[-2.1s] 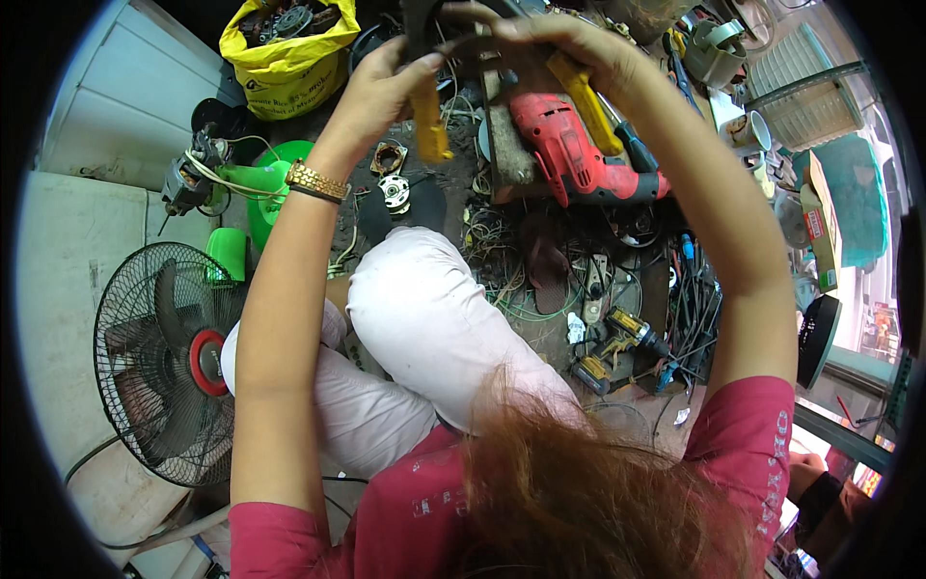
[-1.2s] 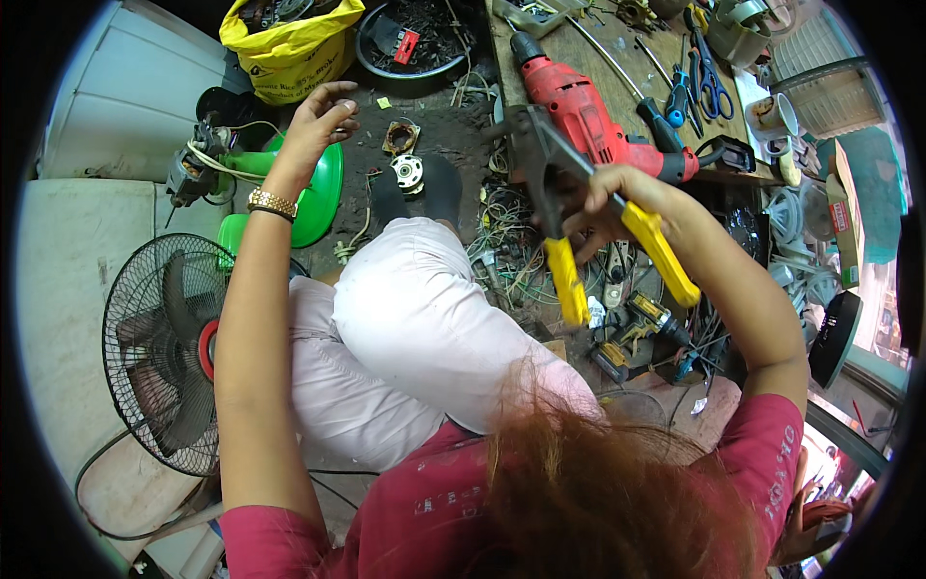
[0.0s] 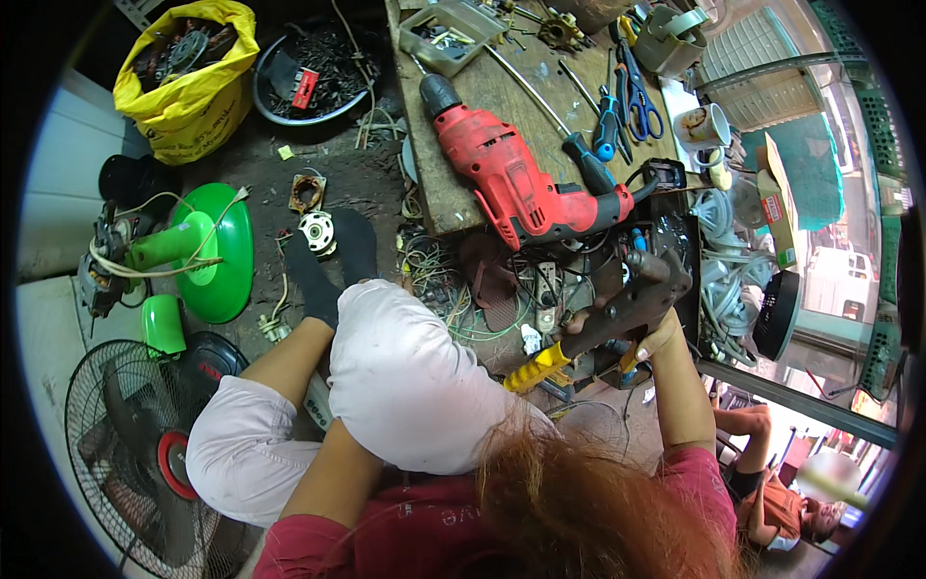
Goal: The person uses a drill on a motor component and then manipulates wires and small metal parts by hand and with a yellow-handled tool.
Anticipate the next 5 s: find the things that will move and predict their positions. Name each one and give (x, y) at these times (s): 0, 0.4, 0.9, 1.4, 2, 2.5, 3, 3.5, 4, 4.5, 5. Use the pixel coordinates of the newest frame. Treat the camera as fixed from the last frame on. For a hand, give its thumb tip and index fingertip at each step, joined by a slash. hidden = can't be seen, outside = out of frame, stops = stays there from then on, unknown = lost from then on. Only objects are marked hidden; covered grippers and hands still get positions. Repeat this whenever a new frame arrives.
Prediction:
yellow-handled hand rivet gun: (608, 321) (616, 332) (608, 337) (553, 346) (532, 345) (529, 348) (690, 345) (578, 420) (562, 449) (566, 464) (572, 495)
left hand: (428, 367)/(422, 364) (428, 370)/(422, 366) (403, 370)/(397, 367) (396, 380)/(390, 378) (384, 387)/(378, 386) (391, 362)/(386, 363) (331, 287)/(331, 289) (565, 476)/(551, 429) (559, 502)/(529, 472) (564, 474)/(524, 435) (425, 497)/(409, 489)
right hand: (643, 367)/(596, 299) (648, 377)/(606, 306) (636, 383)/(594, 323) (568, 377)/(556, 341) (547, 377)/(535, 339) (532, 368)/(531, 332) (693, 379)/(695, 330) (623, 452)/(571, 369) (621, 464)/(538, 399) (614, 522)/(462, 440) (632, 514)/(528, 440)

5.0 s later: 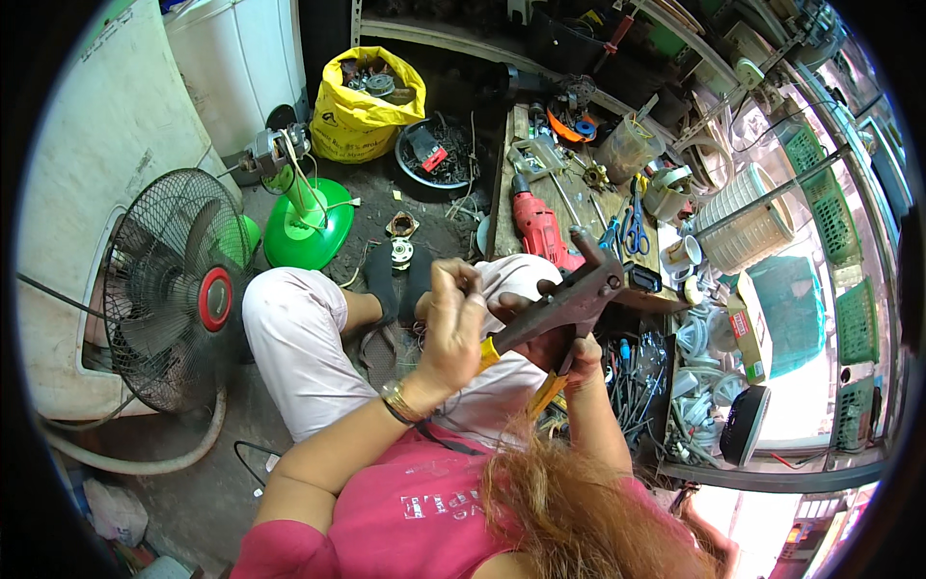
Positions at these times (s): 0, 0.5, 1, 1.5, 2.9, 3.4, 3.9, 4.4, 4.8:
yellow-handled hand rivet gun: (554, 316) (568, 329) (571, 350) (565, 357) (565, 345) (567, 344) (573, 348) (566, 320) (506, 222)
small silver blind rivet: hidden (493, 295) (573, 270) (592, 294) (552, 278) (550, 279) hidden hidden hidden
left hand: (475, 293)/(473, 280) (508, 287)/(519, 287) (574, 270)/(583, 261) (595, 283)/(602, 287) (534, 284)/(540, 254) (529, 286)/(548, 260) (546, 283)/(561, 256) (528, 246)/(545, 233) (463, 253)/(471, 249)
right hand: (591, 350)/(536, 279) (591, 381)/(569, 281) (604, 391)/(583, 300) (601, 396)/(573, 316) (601, 378)/(558, 301) (599, 379)/(553, 300) (601, 380)/(561, 310) (589, 334)/(581, 304) (544, 234)/(537, 204)

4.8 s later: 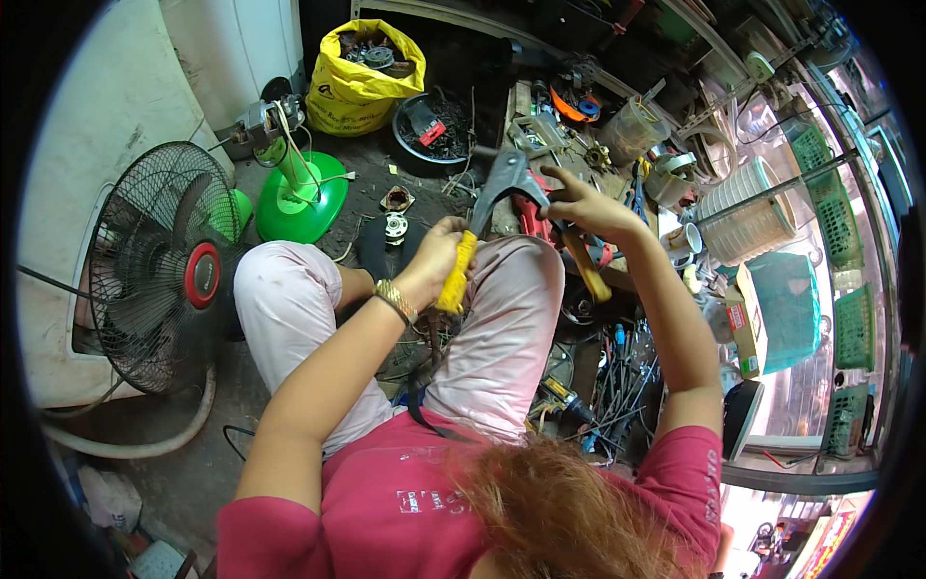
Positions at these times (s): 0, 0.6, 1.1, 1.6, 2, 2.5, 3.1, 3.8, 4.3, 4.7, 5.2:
yellow-handled hand rivet gun: (506, 200) (494, 197) (498, 165) (528, 199) (565, 219) (555, 243) (547, 277) (548, 267) stops
small silver blind rivet: hidden hidden hidden hidden hidden (496, 181) (529, 187) (529, 204) (530, 200) (519, 198) (515, 195)
left hand: (461, 231)/(469, 226) (467, 240)/(473, 239) (445, 208)/(452, 208) (439, 224)/(444, 216) (464, 255)/(458, 238) (483, 188)/(490, 170) (509, 197)/(500, 184) (513, 212)/(506, 204) (509, 213)/(503, 200) (497, 209)/(499, 195) (491, 202)/(493, 192)
right hand: (545, 214)/(539, 183) (529, 196)/(523, 195) (535, 195)/(542, 167) (581, 211)/(510, 169) (613, 209)/(552, 187) (606, 232)/(548, 228) (616, 270)/(539, 276) (608, 250)/(546, 260) (606, 256)/(539, 257) stops

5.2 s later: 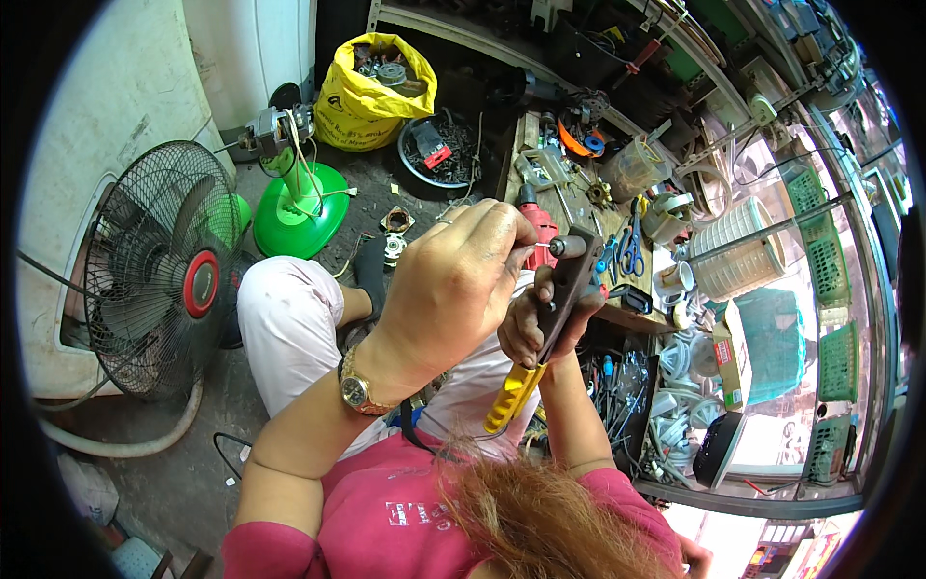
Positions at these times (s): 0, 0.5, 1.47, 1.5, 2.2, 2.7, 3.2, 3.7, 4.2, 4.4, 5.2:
yellow-handled hand rivet gun: (558, 307) (557, 308) (565, 315) (564, 315) (566, 310) (521, 187) (498, 227) (592, 245) (589, 263) (589, 265) (571, 279)
small silver blind rivet: (538, 245) (525, 239) (543, 241) (542, 243) (507, 221) (513, 207) (520, 192) (528, 175) (530, 193) stops
left hand: (513, 249)/(518, 241) (499, 243)/(501, 232) (533, 235)/(526, 226) (532, 233)/(526, 225) (508, 224)/(508, 225) (417, 223)/(416, 227) (398, 232)/(403, 228) (499, 184)/(508, 170) (515, 202)/(497, 184) (503, 207)/(492, 187) (499, 200)/(504, 188)
right hand: (608, 301)/(546, 298) (599, 309)/(538, 292) (611, 301)/(540, 293) (610, 302)/(539, 295) (626, 316)/(559, 281) (498, 189)/(520, 168) (492, 227)/(506, 208) (654, 231)/(563, 212) (652, 248)/(565, 197) (654, 252)/(564, 211) (632, 287)/(567, 223)

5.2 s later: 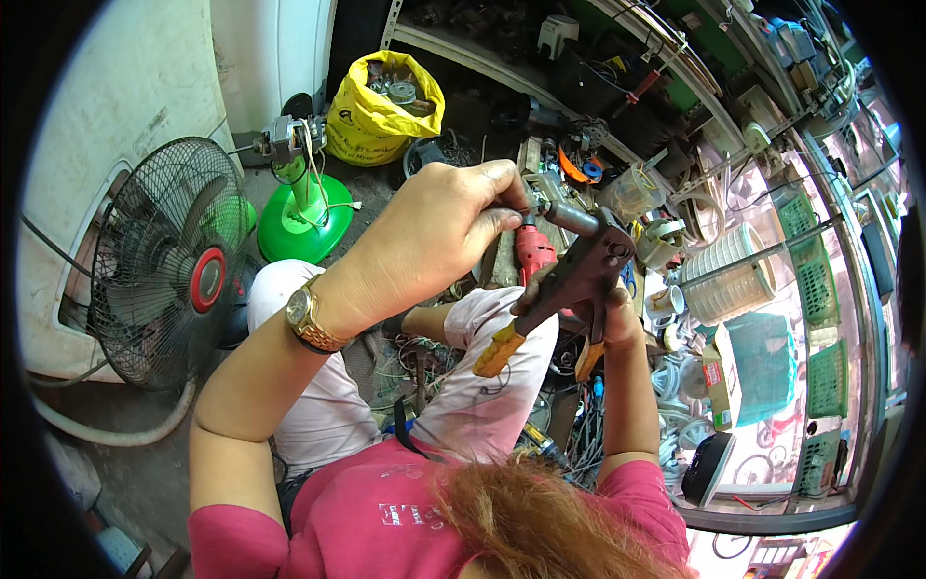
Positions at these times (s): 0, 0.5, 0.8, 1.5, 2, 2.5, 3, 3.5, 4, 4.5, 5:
yellow-handled hand rivet gun: (567, 294) (560, 304) (531, 285) (495, 241) (481, 272) (459, 266) (480, 275) (470, 255) (485, 309) (498, 313) (432, 268)
left hand: (506, 216)/(511, 205) (503, 221)/(510, 215) (475, 199)/(481, 200) (493, 231)/(490, 235) (478, 276)/(473, 282) (462, 276)/(458, 284) (466, 287)/(465, 283) (402, 253)/(406, 257) (420, 285)/(423, 284) (435, 307)/(435, 306) (390, 282)/(409, 289)
right hand: (624, 301)/(566, 242) (597, 321)/(559, 259) (572, 281)/(534, 243) (460, 259)/(459, 254) (452, 278)/(446, 279) (441, 274)/(433, 273) (457, 277)/(443, 275) (457, 279)/(455, 287) (476, 334)/(479, 258) (520, 333)/(496, 294) (442, 335)/(487, 263)

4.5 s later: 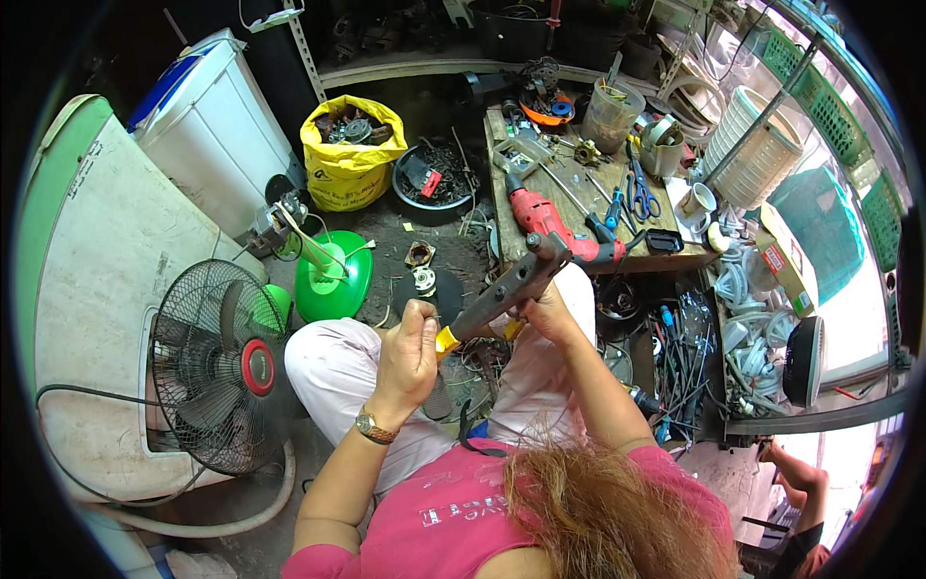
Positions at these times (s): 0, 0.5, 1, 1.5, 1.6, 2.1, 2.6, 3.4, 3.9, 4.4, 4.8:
yellow-handled hand rivet gun: (499, 297) (427, 280) (378, 286) (393, 290) (396, 286) (522, 290) (538, 309) (536, 309) (529, 301) (532, 307) (592, 221)
small silver blind rivet: hidden hidden hidden hidden hidden (411, 250) (507, 256) (477, 260) (465, 246) (461, 263) hidden
left hand: (431, 317)/(433, 315) (405, 305)/(425, 305) (414, 317)/(433, 291) (416, 309)/(437, 289) (412, 307)/(430, 289) (420, 259)/(421, 255) (490, 267)/(488, 253) (468, 263)/(463, 257) (458, 255)/(451, 252) (450, 268)/(454, 243) (512, 209)/(516, 189)
right hand: (528, 307)/(502, 276) (447, 339)/(461, 257) (400, 352)/(401, 272) (372, 326)/(408, 254) (385, 314)/(408, 265) (541, 295)/(502, 292) (583, 290)/(529, 313) (555, 315)/(512, 305) (551, 303)/(505, 287) (548, 306)/(504, 285) (567, 214)/(564, 189)

